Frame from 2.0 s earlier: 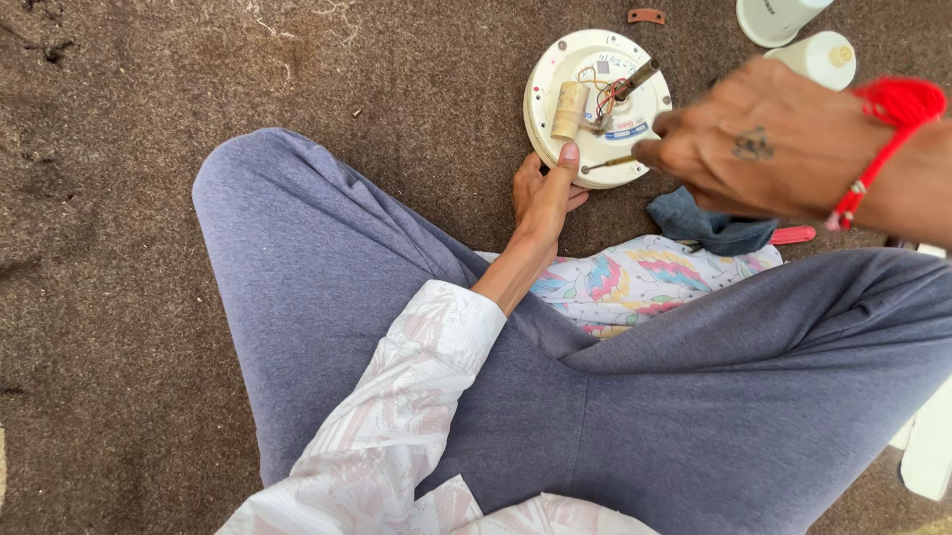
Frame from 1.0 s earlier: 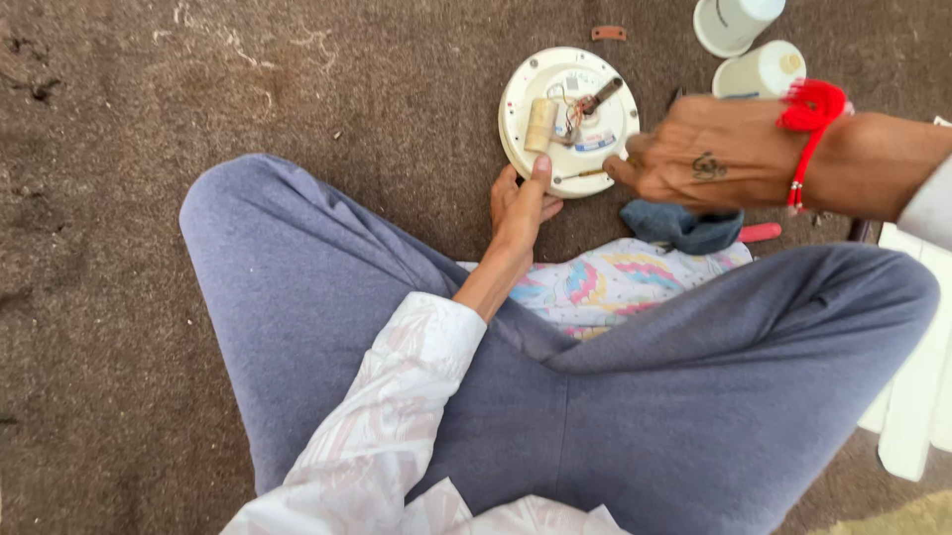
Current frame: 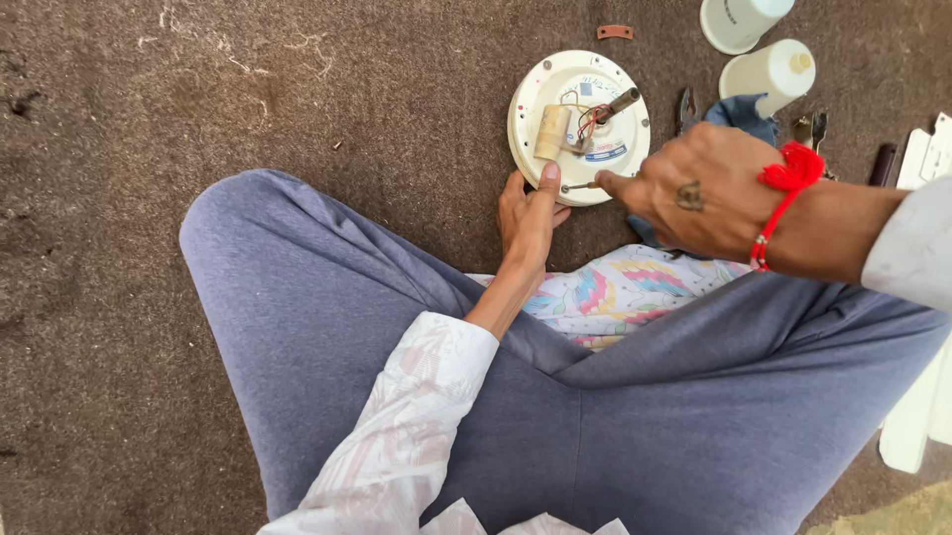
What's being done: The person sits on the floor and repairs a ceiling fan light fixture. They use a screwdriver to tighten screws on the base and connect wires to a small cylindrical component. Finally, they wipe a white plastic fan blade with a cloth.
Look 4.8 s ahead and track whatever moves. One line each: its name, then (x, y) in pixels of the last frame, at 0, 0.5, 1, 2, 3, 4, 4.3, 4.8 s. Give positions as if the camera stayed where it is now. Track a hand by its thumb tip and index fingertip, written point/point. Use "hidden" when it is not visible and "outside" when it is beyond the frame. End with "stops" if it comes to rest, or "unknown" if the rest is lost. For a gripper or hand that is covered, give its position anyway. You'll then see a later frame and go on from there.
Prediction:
yellow-handled screwdriver: (595, 184) (606, 186) (617, 229) (589, 232) (586, 231) (618, 237) stops
small metal screw: (336, 146) (336, 146) (336, 146) hidden hidden (579, 191) (580, 190) (597, 187)
left hand: (550, 165)/(546, 164) (548, 166)/(551, 167) (536, 183)/(512, 156) (428, 131)/(435, 123) (356, 117)/(358, 118) (568, 185)/(559, 176) (566, 183)/(558, 175) (550, 179)/(537, 165)
right hand: (646, 201)/(602, 166) (654, 207)/(606, 176) (641, 248)/(646, 237) (603, 224)/(596, 215) (597, 231)/(589, 223) (614, 204)/(616, 187) stops

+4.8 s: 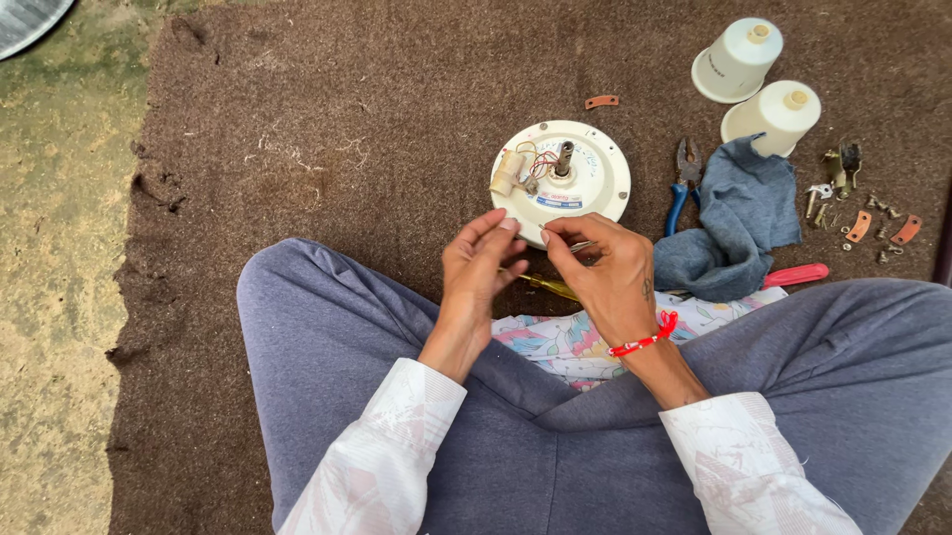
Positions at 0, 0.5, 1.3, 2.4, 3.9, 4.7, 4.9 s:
cream cylindrical capacitor with clamp and wires: (506, 172) (499, 155) (503, 129) (503, 146) (542, 201) stops
left hand: (510, 227)/(508, 216) (501, 179)/(467, 149) (506, 132)/(494, 115) (503, 160)/(491, 135) (525, 190)/(533, 190) (573, 121)/(551, 108) (581, 122)/(563, 112)
right hand: (552, 237)/(550, 225) (605, 143)/(601, 137) (607, 148)/(602, 145) (602, 153)/(599, 149) (586, 182)/(587, 168) (592, 172)/(592, 158) (595, 172)/(594, 160)

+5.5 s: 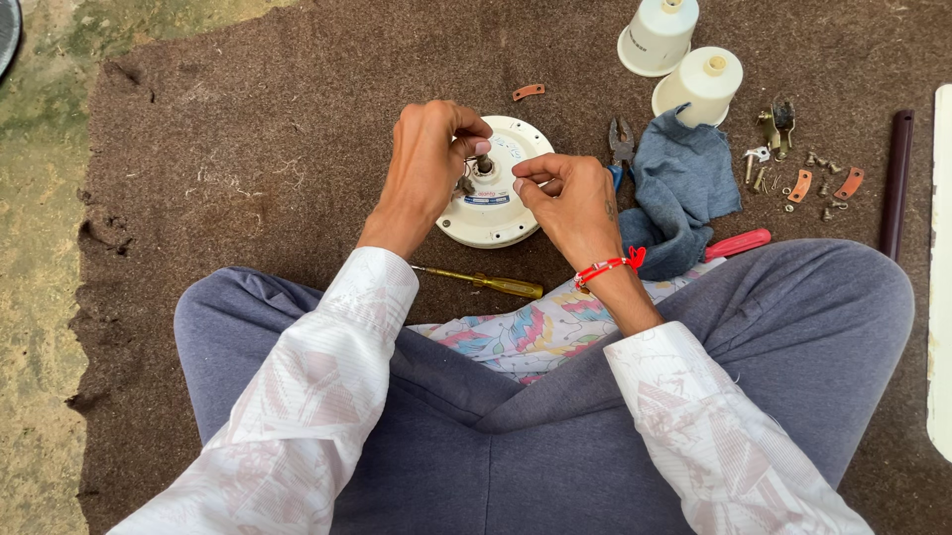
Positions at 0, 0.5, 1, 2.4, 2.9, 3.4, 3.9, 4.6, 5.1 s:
cream cylindrical capacitor with clamp and wires: hidden hidden (437, 171) (441, 190) (454, 201) (462, 205) (481, 213) (493, 211) (504, 207)
left hand: (477, 139)/(484, 126) (456, 142)/(478, 123) (449, 197)/(433, 151) (461, 215)/(427, 169) (477, 209)/(442, 188) (468, 209)/(460, 205) (478, 212)/(477, 205) (499, 216)/(501, 205) (461, 198)/(462, 189)
right hand: (522, 184)/(519, 172) (519, 188)/(517, 177) (518, 191)/(515, 179) (510, 195)/(508, 187) (521, 188)/(511, 182) (513, 198)/(503, 190) (524, 194)/(507, 206) (506, 192)/(508, 233) (502, 197)/(526, 217)

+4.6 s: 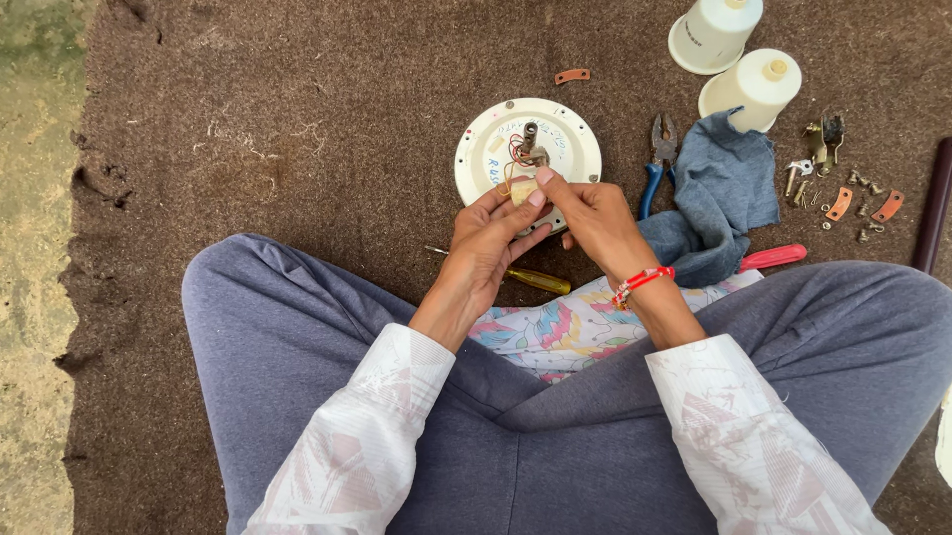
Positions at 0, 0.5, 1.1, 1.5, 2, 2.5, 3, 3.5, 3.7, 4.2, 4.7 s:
cream cylindrical capacitor with clamp and wires: (527, 192) (540, 189) (541, 180) (508, 172) (530, 147) (546, 128) (554, 125) (552, 120) (549, 120) (544, 121) (543, 125)
left hand: (536, 198)/(535, 186) (495, 175)/(494, 165) (512, 164)/(515, 141) (471, 153)/(493, 150) (496, 166)/(491, 139) (510, 154)/(508, 134) (501, 132)/(509, 127) (512, 122)/(521, 115) (511, 116)/(519, 114) (509, 135)/(517, 124) (508, 143)/(516, 133)
right hand: (546, 173)/(539, 216) (544, 179)/(562, 201) (540, 174)/(556, 191) (536, 168)/(507, 220) (566, 140)/(537, 206) (569, 126)/(551, 158) (585, 120)/(551, 159) (585, 114)/(550, 159) (579, 111)/(550, 160) (570, 118)/(555, 150) (565, 123)/(555, 156)

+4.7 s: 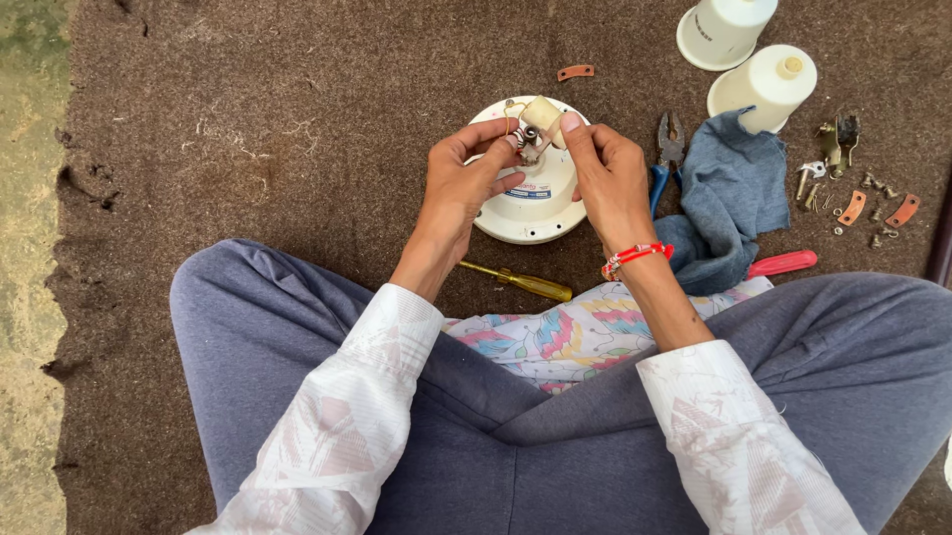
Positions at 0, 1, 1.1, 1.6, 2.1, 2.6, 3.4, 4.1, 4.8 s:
left hand: (509, 139)/(518, 128) (501, 134)/(508, 122) (501, 134)/(508, 121) (506, 134)/(510, 120) (503, 131)/(509, 114) (511, 130)/(495, 111) (533, 126)/(528, 117) (546, 154)/(532, 118) (547, 150)/(525, 118)
right hand: (569, 118)/(558, 153) (550, 127)/(551, 149) (549, 127)/(550, 145) (560, 115)/(560, 142) (540, 121)/(550, 125) (562, 109)/(552, 128) (566, 123)/(552, 158) (558, 117)/(551, 137) (565, 113)/(547, 117)

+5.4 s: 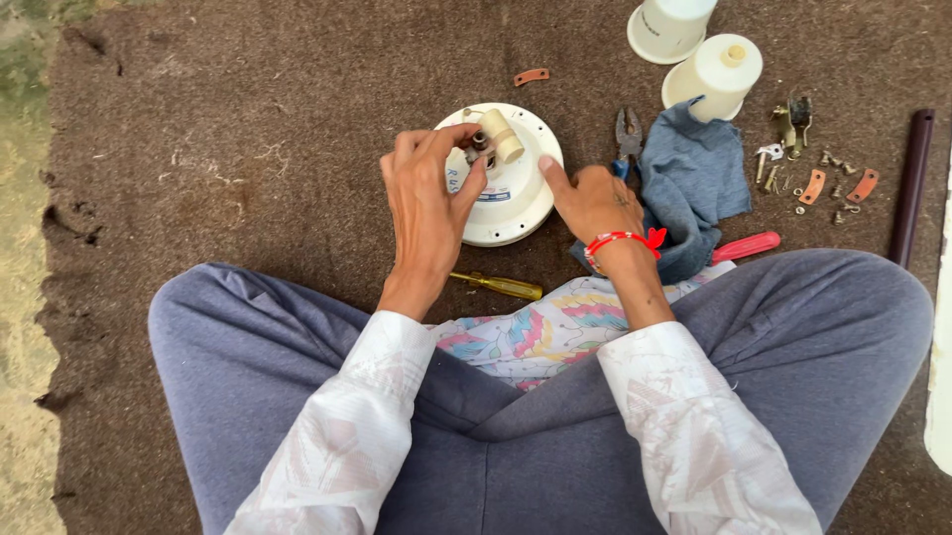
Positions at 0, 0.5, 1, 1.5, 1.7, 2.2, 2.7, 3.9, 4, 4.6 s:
round white ceiling fan motor: (494, 174) (492, 167) (552, 191) (537, 212) (537, 214) (539, 218) stops
cream cylindrical capacitor with clamp and wires: (501, 135) (473, 115) (478, 174) (470, 197) (460, 203) (462, 209) (465, 210) (468, 209) stops
left hand: (486, 165)/(475, 133) (467, 136)/(446, 121) (470, 201)/(464, 196) (470, 233)/(441, 188) (485, 261)/(450, 173) (482, 253)/(462, 187) (486, 252)/(462, 183) (474, 254)/(458, 195) (474, 253)/(459, 195) (467, 242)/(460, 200)
right hand: (545, 166)/(574, 203) (546, 145)/(558, 193) (549, 152)/(605, 194) (525, 185)/(585, 223) (527, 193)/(584, 231) (531, 202)/(589, 239) (527, 211)/(585, 246) (531, 209)/(589, 245) (530, 209)/(588, 245) (534, 183)/(584, 232)

